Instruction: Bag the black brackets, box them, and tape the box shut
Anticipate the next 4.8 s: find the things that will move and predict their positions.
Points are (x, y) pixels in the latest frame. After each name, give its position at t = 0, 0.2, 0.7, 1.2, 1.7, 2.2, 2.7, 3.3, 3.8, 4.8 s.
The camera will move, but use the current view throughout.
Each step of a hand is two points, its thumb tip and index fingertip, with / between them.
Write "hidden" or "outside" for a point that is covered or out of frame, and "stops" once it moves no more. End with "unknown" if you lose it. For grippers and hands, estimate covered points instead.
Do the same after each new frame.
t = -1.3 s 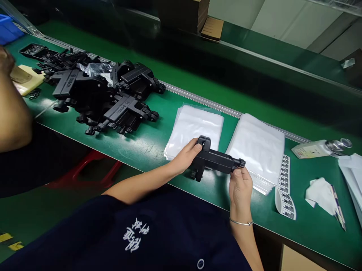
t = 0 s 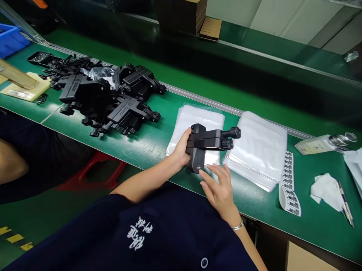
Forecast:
black bracket: (206, 143) (207, 143) (215, 162) (212, 163) (211, 169) (209, 168) (206, 165) (209, 156) (212, 156) (203, 140)
left hand: (190, 125)/(203, 135) (190, 125)/(202, 134) (200, 166)/(205, 145) (199, 150)/(205, 143) (200, 188)/(203, 147) (201, 181)/(209, 188) (199, 170)/(199, 146) (201, 142)/(200, 135) (204, 139)/(203, 135) (185, 122)/(193, 128)
right hand: (204, 181)/(198, 171) (207, 182)/(203, 172) (249, 167)/(236, 167) (239, 177)/(241, 170) (237, 180)/(241, 172) (231, 164)/(227, 166) (237, 163)/(228, 166) (230, 163)/(224, 161) (231, 164)/(232, 158) (204, 178)/(201, 168)

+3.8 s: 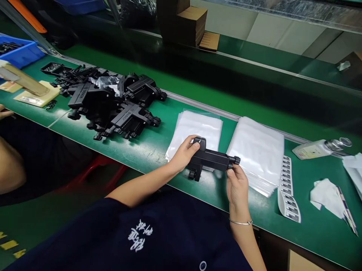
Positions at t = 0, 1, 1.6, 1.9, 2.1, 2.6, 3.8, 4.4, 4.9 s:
black bracket: (209, 159) (201, 144) (224, 172) (223, 173) (220, 166) (209, 167) (200, 171) (200, 162) (203, 161)
left hand: (201, 142)/(200, 139) (184, 126)/(191, 133) (214, 174)/(225, 143) (216, 171)/(224, 144) (217, 170)/(219, 144) (201, 164)/(202, 147) (189, 160)/(193, 150) (191, 150)/(192, 146) unknown
right hand: (228, 168)/(229, 161) (201, 181)/(198, 171) (234, 167)/(222, 165) (231, 171)/(223, 163) (233, 172)/(228, 167) (236, 170)/(229, 171) (228, 180)/(225, 176) (224, 177)/(220, 168) (227, 172)/(224, 163)

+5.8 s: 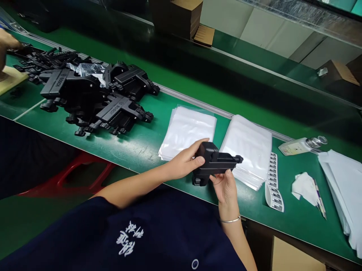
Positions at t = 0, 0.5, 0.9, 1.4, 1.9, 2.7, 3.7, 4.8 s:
black bracket: (213, 163) (212, 172) (209, 173) (208, 165) (195, 167) (201, 158) (198, 161) (196, 167)
small barcode sticker: hidden hidden hidden hidden hidden hidden (295, 225) (202, 168)
left hand: (206, 161)/(210, 141) (210, 165)/(218, 144) (208, 160)/(216, 148) (191, 153)/(199, 150) (194, 147)/(203, 151) (219, 161)/(217, 155) (270, 206)/(270, 199) (195, 161)/(201, 152)
right hand: (227, 168)/(222, 162) (212, 180)/(211, 166) (222, 171)/(211, 165) (229, 174)/(225, 164) (202, 180)/(211, 168) (281, 206)/(278, 201) (299, 234)/(294, 232) (207, 166)/(209, 171)

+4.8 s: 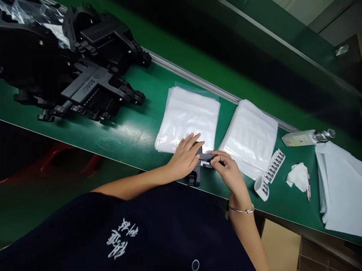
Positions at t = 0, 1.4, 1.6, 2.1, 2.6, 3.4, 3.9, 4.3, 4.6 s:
black bracket: (199, 162) (199, 162) (199, 162) (202, 161) (205, 162) (206, 163) (203, 163) (220, 162) (226, 159)
small barcode sticker: (205, 163) (204, 163) (205, 163) (204, 162) (207, 165) (208, 165) (205, 164) (220, 168) (226, 164)
left hand: (197, 155)/(203, 144) (197, 155)/(204, 144) (197, 155)/(205, 144) (195, 168)/(203, 166) (202, 165)/(204, 167) (203, 170)/(207, 166) (184, 151)/(190, 145) (178, 153)/(185, 145) (177, 151)/(178, 152)
right hand: (211, 161)/(213, 165) (210, 159)/(212, 165) (210, 160)/(212, 165) (221, 160)/(219, 158) (218, 168)/(218, 154) (218, 167)/(218, 154) (213, 172)/(216, 154) (225, 174)/(244, 163) (232, 172)/(254, 161)

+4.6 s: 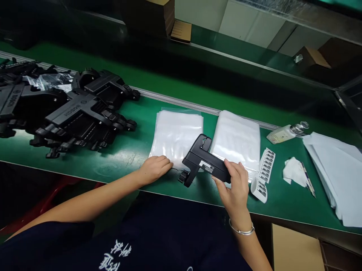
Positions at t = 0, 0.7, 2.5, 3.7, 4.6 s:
black bracket: (204, 161) (220, 164) (197, 174) (195, 181) (183, 182)
small barcode sticker: (206, 166) hidden (203, 172) (192, 184) (181, 185)
clear plastic bag: (178, 139) (179, 142) (185, 145) (189, 178) (187, 174)
left hand: (168, 165)/(170, 167) (172, 159)/(166, 162) (182, 152)/(189, 147) (190, 180)/(197, 166) (190, 175)/(190, 140)
right hand: (215, 174)/(226, 159) (234, 169)/(225, 164) (209, 180)/(210, 166) (206, 181)/(199, 164) (269, 164)/(257, 160)

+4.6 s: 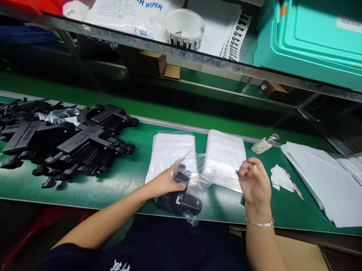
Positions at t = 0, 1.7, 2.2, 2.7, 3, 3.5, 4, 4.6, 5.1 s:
black bracket: (86, 141) (86, 141) (102, 137) (137, 143) (186, 171) (197, 180) (201, 184) (203, 182) (191, 183)
left hand: (187, 188)/(185, 156) (209, 195)/(211, 186) (93, 140)/(87, 131) (133, 150)/(135, 140) (178, 176)/(184, 165) (195, 182)/(191, 166) (197, 174)/(197, 168) (189, 195)/(197, 188) (179, 179)/(182, 165)

